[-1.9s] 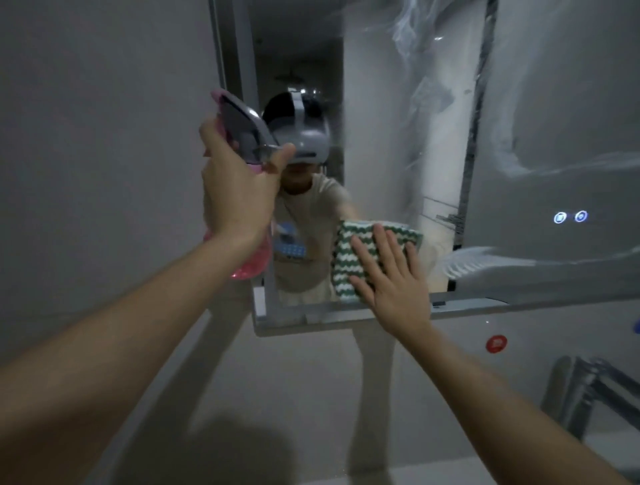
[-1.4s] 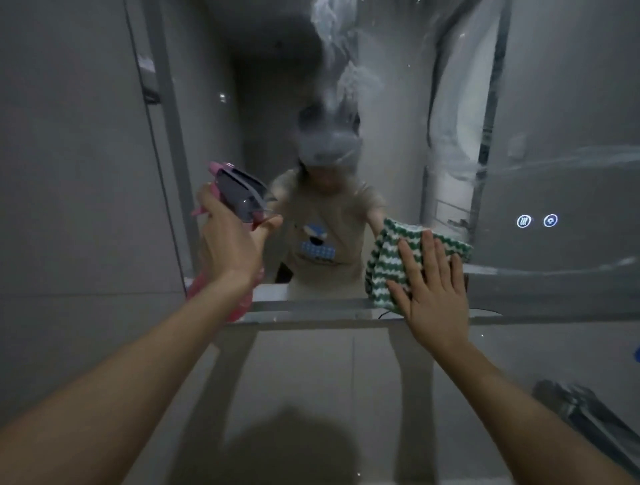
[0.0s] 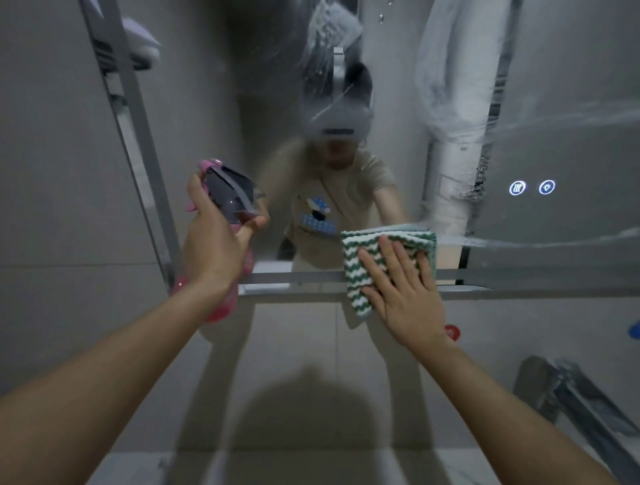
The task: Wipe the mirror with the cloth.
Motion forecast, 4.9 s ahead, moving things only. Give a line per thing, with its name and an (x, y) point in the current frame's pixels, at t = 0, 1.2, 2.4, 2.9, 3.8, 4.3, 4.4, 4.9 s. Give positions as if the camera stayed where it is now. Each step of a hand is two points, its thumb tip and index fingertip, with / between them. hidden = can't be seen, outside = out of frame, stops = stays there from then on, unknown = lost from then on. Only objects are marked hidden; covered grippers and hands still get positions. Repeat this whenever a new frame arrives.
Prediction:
green and white zigzag cloth: (388, 268) (325, 244) (337, 11) outside outside outside outside outside
pink spray bottle: (217, 245) (218, 232) (171, 104) outside outside outside outside outside
left hand: (260, 218)/(203, 170) (267, 202)/(212, 154) (219, 51)/outside outside outside outside outside outside
right hand: (364, 281)/(366, 245) (304, 259)/(299, 222) (307, 29)/outside outside outside outside outside outside

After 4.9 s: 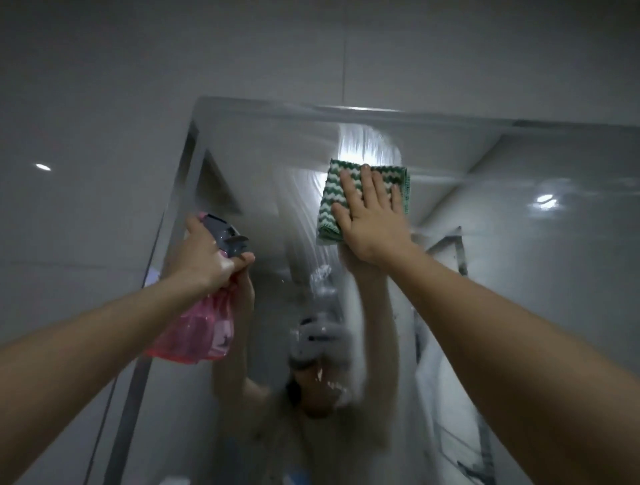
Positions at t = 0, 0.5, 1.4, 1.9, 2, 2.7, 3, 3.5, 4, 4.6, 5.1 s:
green and white zigzag cloth: (364, 202) (342, 386) (315, 183) (318, 167) (318, 183) (325, 409) (365, 350) (403, 214) (386, 141) (363, 159) (325, 260)
pink spray bottle: (198, 296) (200, 362) (160, 303) (174, 275) (173, 280) (187, 396) (246, 332) (275, 265) (269, 231) (258, 221) (210, 319)
left hand: (267, 253)/(213, 245) (261, 314)/(208, 276) (230, 270)/(192, 234) (243, 237)/(200, 212) (244, 241)/(198, 217) (246, 336)/(200, 309) (300, 283)/(256, 260) (337, 231)/(285, 201) (324, 191)/(272, 170) (309, 174)/(248, 146) (254, 262)/(213, 244)
right hand: (338, 200)/(346, 165) (311, 394)/(319, 344) (286, 183)/(295, 152) (291, 165)/(301, 135) (289, 181)/(300, 149) (295, 424)/(299, 371) (340, 357)/(340, 315) (377, 214)/(380, 177) (361, 135)/(373, 108) (335, 156)/(344, 125) (296, 266)/(301, 239)

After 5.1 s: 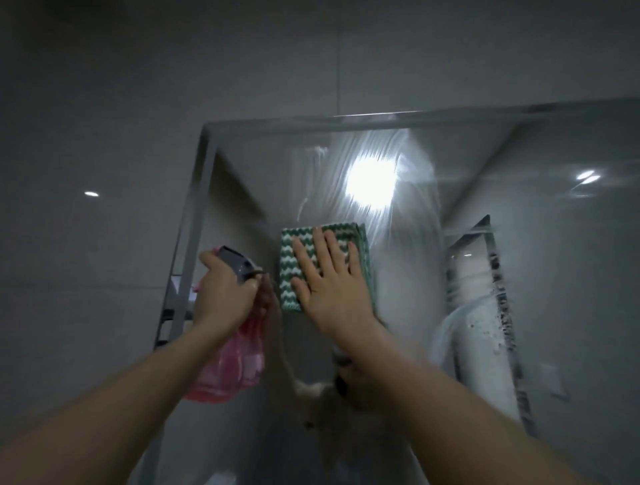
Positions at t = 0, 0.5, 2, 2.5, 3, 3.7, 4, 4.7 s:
green and white zigzag cloth: (325, 267) (304, 210) (395, 285) (442, 379) outside (431, 323) (440, 372) outside
pink spray bottle: (222, 329) (202, 284) (230, 337) (275, 436) outside (329, 484) outside outside
left hand: (259, 274)/(221, 260) (237, 234)/(213, 218) (281, 284)/(257, 259) (330, 359)/(306, 341) (369, 464)/(332, 435) (371, 388)/(350, 369) (352, 475)/(341, 454) outside
right hand: (297, 275)/(303, 249) (275, 212)/(277, 177) (367, 292)/(370, 251) (410, 392)/(410, 344) outside/(428, 446) (407, 337)/(395, 297) (412, 390)/(404, 345) outside/(407, 454)

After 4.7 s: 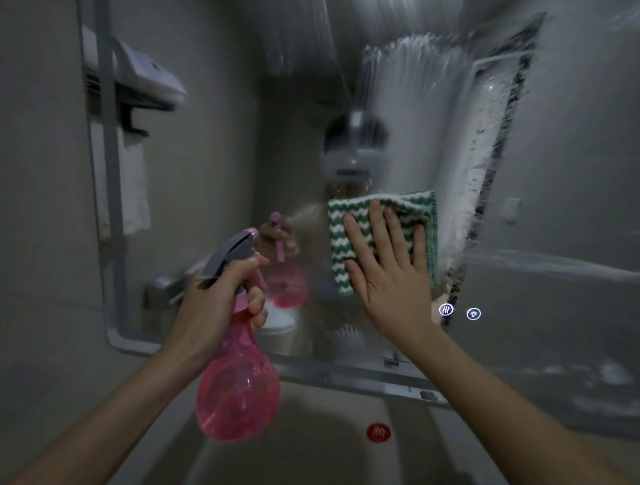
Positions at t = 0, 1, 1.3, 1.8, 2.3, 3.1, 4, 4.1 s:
green and white zigzag cloth: (384, 242) (351, 202) (337, 276) (400, 22) (398, 61) (403, 348) (455, 364) (425, 357)
pink spray bottle: (238, 342) (217, 325) (206, 366) (245, 256) (265, 229) (300, 430) (297, 421) (279, 422)
left hand: (257, 253)/(268, 264) (228, 237)/(243, 263) (224, 271)/(235, 292) (274, 171)/(285, 179) (289, 133)/(305, 149) (318, 342)/(327, 344) (314, 349)/(305, 339) (290, 351)/(288, 341)
right hand: (352, 252)/(355, 212) (319, 207)/(328, 164) (310, 287)/(313, 250) (361, 32)/outside (359, 70)/(376, 13) (384, 360)/(380, 328) (419, 364)/(442, 335) (385, 357)/(407, 329)

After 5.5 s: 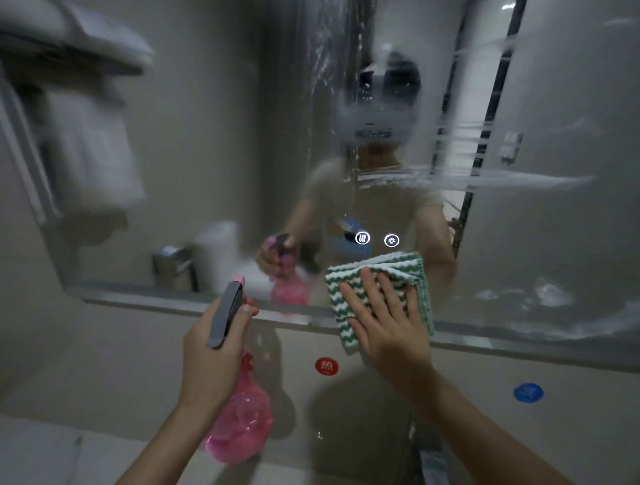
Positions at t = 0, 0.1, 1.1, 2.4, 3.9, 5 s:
green and white zigzag cloth: (380, 299) (354, 295) (386, 289) (478, 313) (543, 313) outside
pink spray bottle: (237, 376) (219, 365) (285, 363) (359, 401) (439, 404) (565, 373)
left hand: (251, 307)/(256, 307) (231, 296)/(238, 295) (303, 297)/(303, 301) (379, 333)/(372, 329) (445, 334)/(442, 340) (586, 305)/(554, 310)
right hand: (351, 309)/(348, 279) (327, 308)/(322, 278) (368, 305)/(355, 272) (435, 313)/(458, 282) (493, 319)/(514, 282) (636, 315)/outside

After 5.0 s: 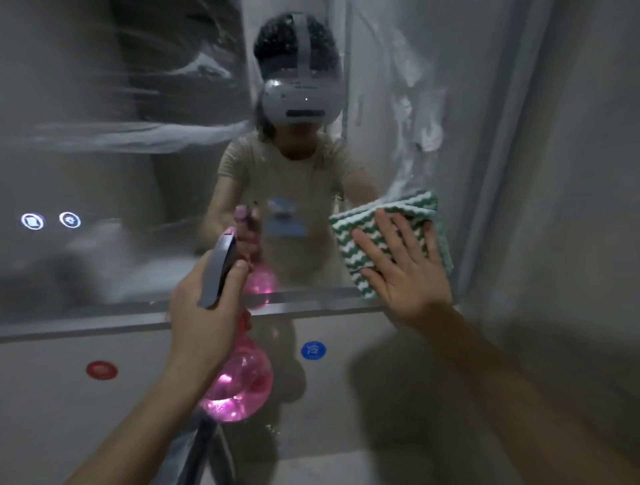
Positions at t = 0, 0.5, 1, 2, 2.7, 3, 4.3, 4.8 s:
green and white zigzag cloth: (392, 243) (398, 248) (228, 203) (46, 87) (392, 191) (412, 224) outside outside
pink spray bottle: (233, 332) (208, 325) (6, 334) outside (190, 277) (264, 284) outside outside
left hand: (245, 259)/(246, 269) (222, 249)/(224, 263) (11, 250)/(41, 258) outside (209, 184)/(216, 183) (282, 205)/(291, 212) outside unknown
right hand: (361, 259)/(358, 224) (358, 245)/(388, 208) (180, 204)/(200, 152) (16, 126)/outside (361, 201)/(372, 153) (375, 230)/(394, 186) outside unknown

